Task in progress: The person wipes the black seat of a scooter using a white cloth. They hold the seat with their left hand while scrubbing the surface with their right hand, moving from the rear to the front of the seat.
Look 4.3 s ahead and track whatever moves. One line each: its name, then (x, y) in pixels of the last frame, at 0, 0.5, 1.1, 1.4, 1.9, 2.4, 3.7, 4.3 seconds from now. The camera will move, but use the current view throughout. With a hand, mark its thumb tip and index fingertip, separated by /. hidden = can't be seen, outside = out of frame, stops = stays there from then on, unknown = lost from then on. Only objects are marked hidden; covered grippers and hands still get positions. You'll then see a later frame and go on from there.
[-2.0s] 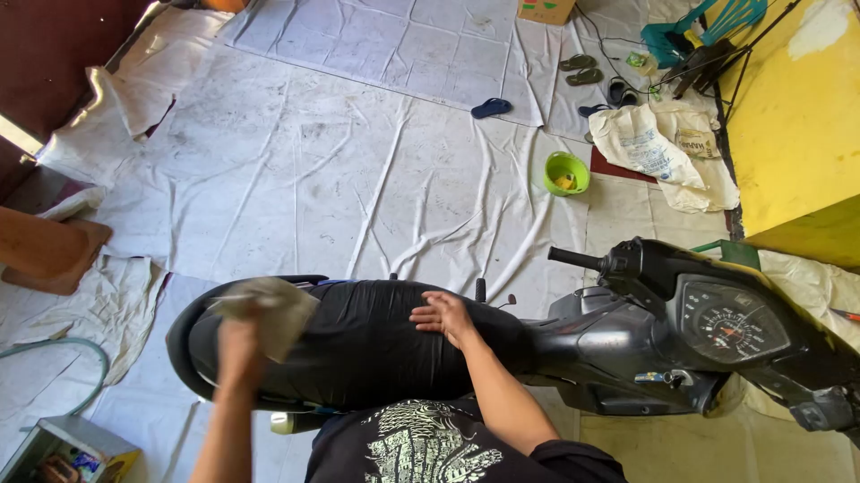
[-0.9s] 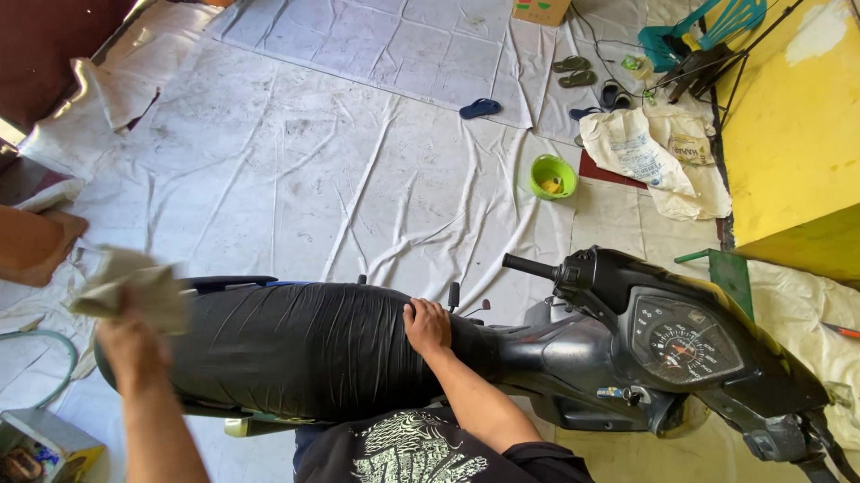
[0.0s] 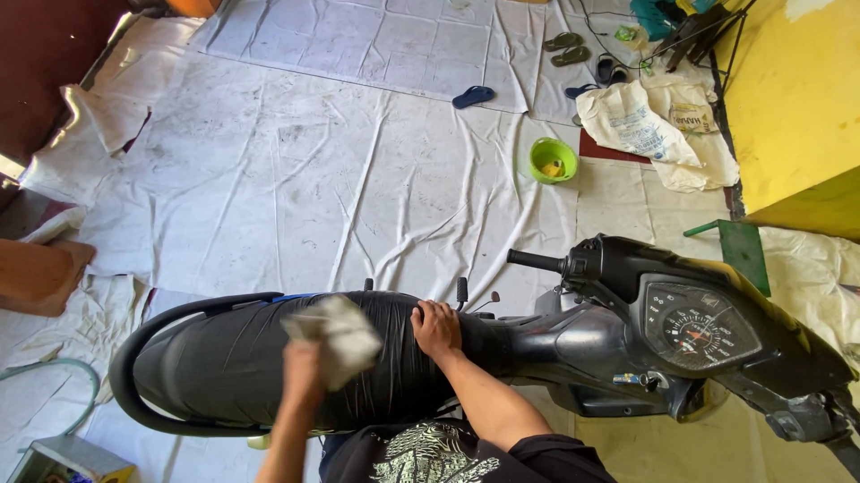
white cloth: (336, 338) (190, 352) (246, 344) (270, 351) (358, 376) (192, 364) (199, 341) (320, 357)
left hand: (322, 340)/(329, 339) (218, 382)/(207, 332) (282, 344)/(244, 319) (294, 352)/(272, 328) (372, 382)/(361, 355) (217, 354)/(189, 339) (195, 337)/(196, 335) (336, 372)/(342, 350)

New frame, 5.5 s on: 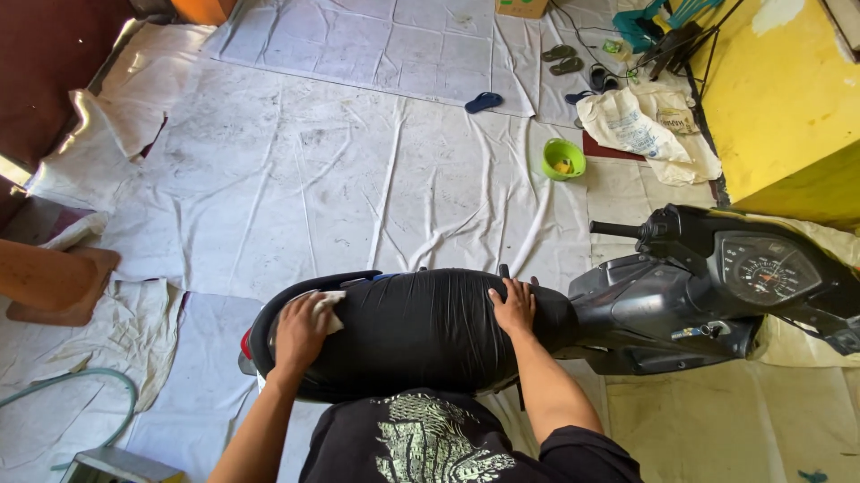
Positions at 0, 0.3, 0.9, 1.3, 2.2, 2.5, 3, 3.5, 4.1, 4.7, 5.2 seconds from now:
white cloth: (320, 311) (310, 308) (337, 289) (311, 296) (346, 284) (321, 297) (313, 322) (342, 288) (326, 294) (341, 282) (367, 277)
left hand: (328, 312)/(324, 298) (315, 303)/(315, 298) (364, 297)/(363, 285) (330, 302)/(329, 293) (378, 285)/(373, 282) (331, 290)/(324, 292) (319, 324)/(310, 309) (377, 287)/(371, 283) (347, 289)/(339, 293) (363, 285)/(355, 288) (397, 273)/(387, 279)
right hand: (490, 287)/(504, 279) (485, 284)/(501, 276) (455, 283)/(473, 272) (455, 283)/(472, 271) (459, 283)/(475, 272) (460, 284)/(475, 271) stops

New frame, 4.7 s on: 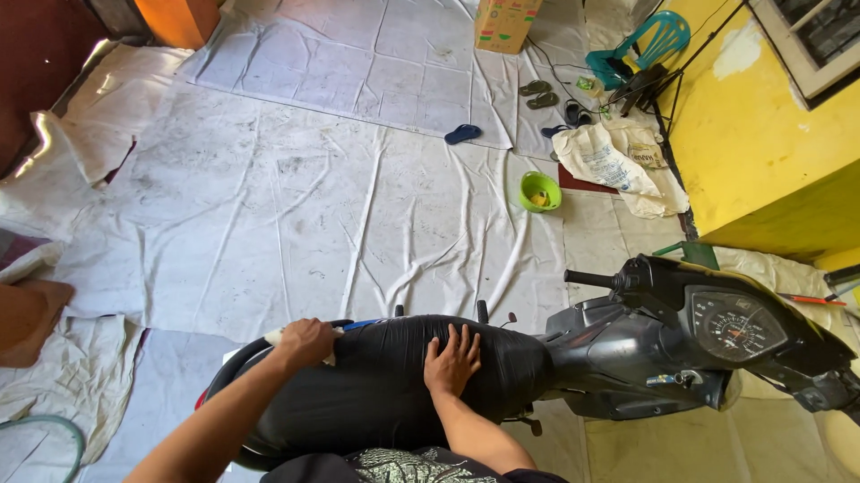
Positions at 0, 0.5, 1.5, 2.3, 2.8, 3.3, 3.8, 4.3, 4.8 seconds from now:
white cloth: (302, 339) (332, 332) (268, 404) (302, 433) (365, 428) (479, 384) (504, 359) (479, 346) (462, 347)
left hand: (326, 342)/(319, 346) (363, 328)/(353, 334) (274, 398)/(269, 381) (318, 415)/(300, 407) (393, 405)/(375, 396) (511, 390)/(506, 371) (499, 339)/(502, 339) (412, 376)/(412, 350) (304, 369)/(292, 348)
right hand: (434, 340)/(451, 328) (437, 340)/(451, 326) (438, 343)/(453, 330) (448, 358)/(453, 327) (465, 369)/(458, 333) (507, 365)/(488, 349) (509, 355)/(501, 345) (462, 354)/(489, 336) (448, 338)/(461, 333)

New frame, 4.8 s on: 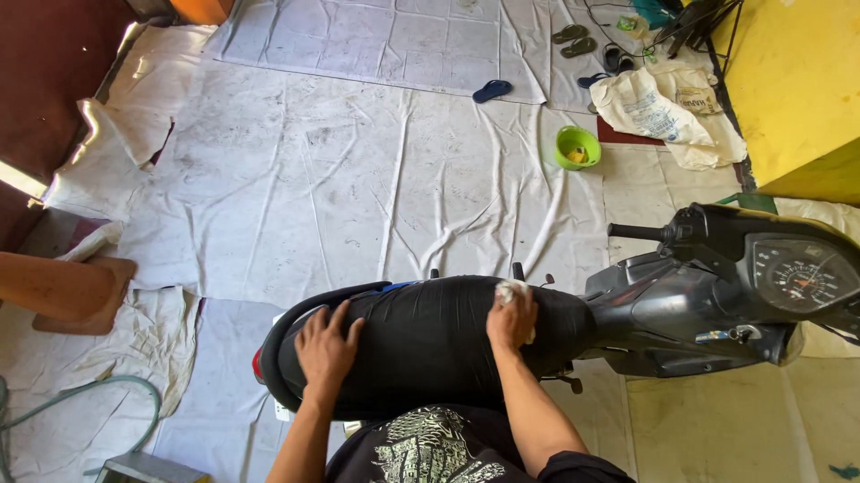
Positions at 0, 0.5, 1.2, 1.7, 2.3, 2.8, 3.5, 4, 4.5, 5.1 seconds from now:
white cloth: (512, 298) (328, 333) (411, 294) (374, 299) (491, 260) (332, 325) (360, 324) (521, 287) (367, 347) (464, 328)
left hand: (363, 322)/(348, 303) (310, 322)/(317, 309) (309, 325)/(316, 319) (310, 325)/(316, 319) (315, 325)/(317, 316) (314, 331)/(319, 318) (310, 330)/(318, 317) (327, 326)/(315, 321) (310, 327)/(317, 318) (307, 331)/(312, 320)
right hand: (497, 290)/(510, 284) (326, 344)/(326, 335) (428, 299)/(406, 287) (387, 305)/(371, 296) (494, 271)/(495, 262) (355, 326)/(326, 315) (371, 338)/(343, 323) (522, 295)/(527, 285) (375, 344)/(368, 345) (443, 324)/(460, 304)

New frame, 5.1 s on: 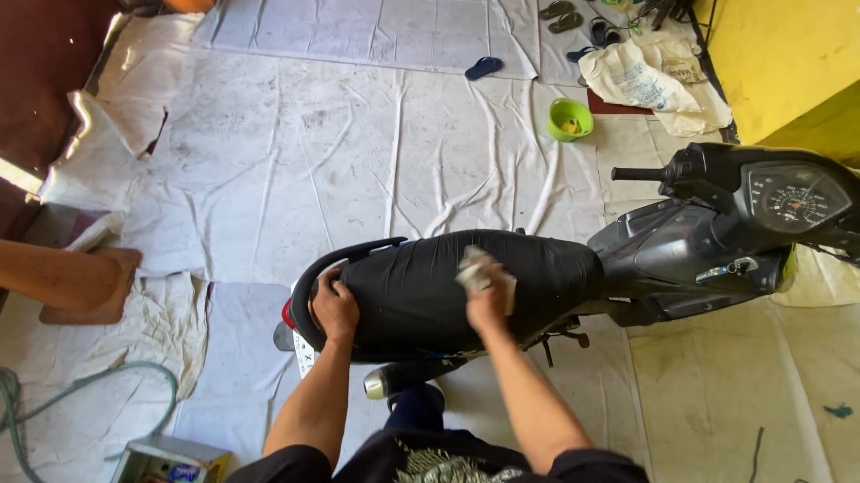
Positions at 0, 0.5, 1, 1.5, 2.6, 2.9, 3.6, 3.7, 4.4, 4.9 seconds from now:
white cloth: (484, 276) (480, 290) (387, 323) (504, 239) (481, 275) (462, 313) (452, 283) (499, 269) (423, 262) (481, 238)
left hand: (335, 282)/(339, 272) (332, 283)/(334, 274) (337, 283)/(335, 275) (343, 279)/(350, 266) (363, 272)/(350, 268) (360, 274)/(350, 269) (357, 275)/(350, 267) (358, 275)/(350, 267) (362, 281)/(352, 268) (363, 283)/(352, 270)
right hand: (463, 275)/(479, 254) (497, 277)/(493, 280) (373, 344)/(366, 310) (495, 244)/(501, 243) (455, 281)/(471, 253) (462, 327)/(436, 312) (460, 300)/(428, 278) (506, 287)/(490, 257) (438, 274)/(407, 258) (470, 239)/(471, 228)

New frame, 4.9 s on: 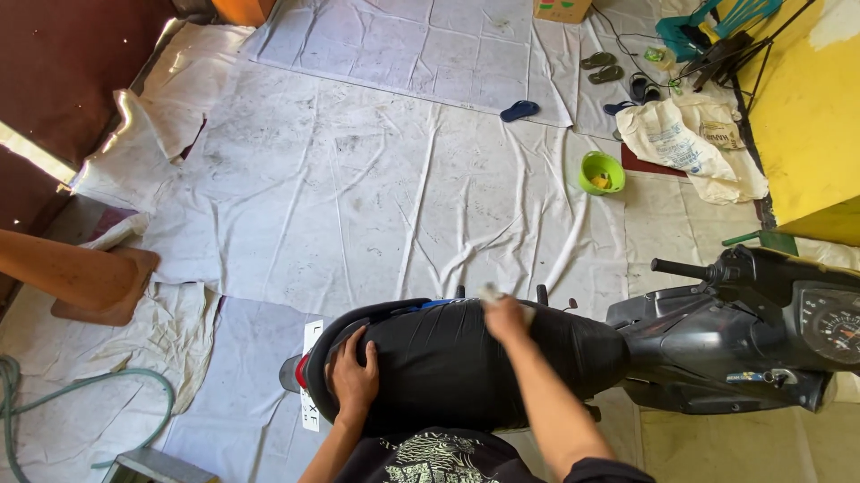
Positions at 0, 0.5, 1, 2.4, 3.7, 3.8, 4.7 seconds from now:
white cloth: (500, 302) (460, 309) (427, 308) (527, 318) (394, 366) (421, 359) (419, 341)
left hand: (373, 346)/(363, 329) (370, 339)/(362, 323) (369, 339)/(363, 323) (357, 343)/(357, 331) stops
right hand: (489, 303)/(491, 289) (460, 307)/(460, 305) (431, 322)/(427, 317) (538, 330)/(526, 313) (404, 385)/(373, 370) (428, 372)/(404, 361) (421, 357)/(396, 342)

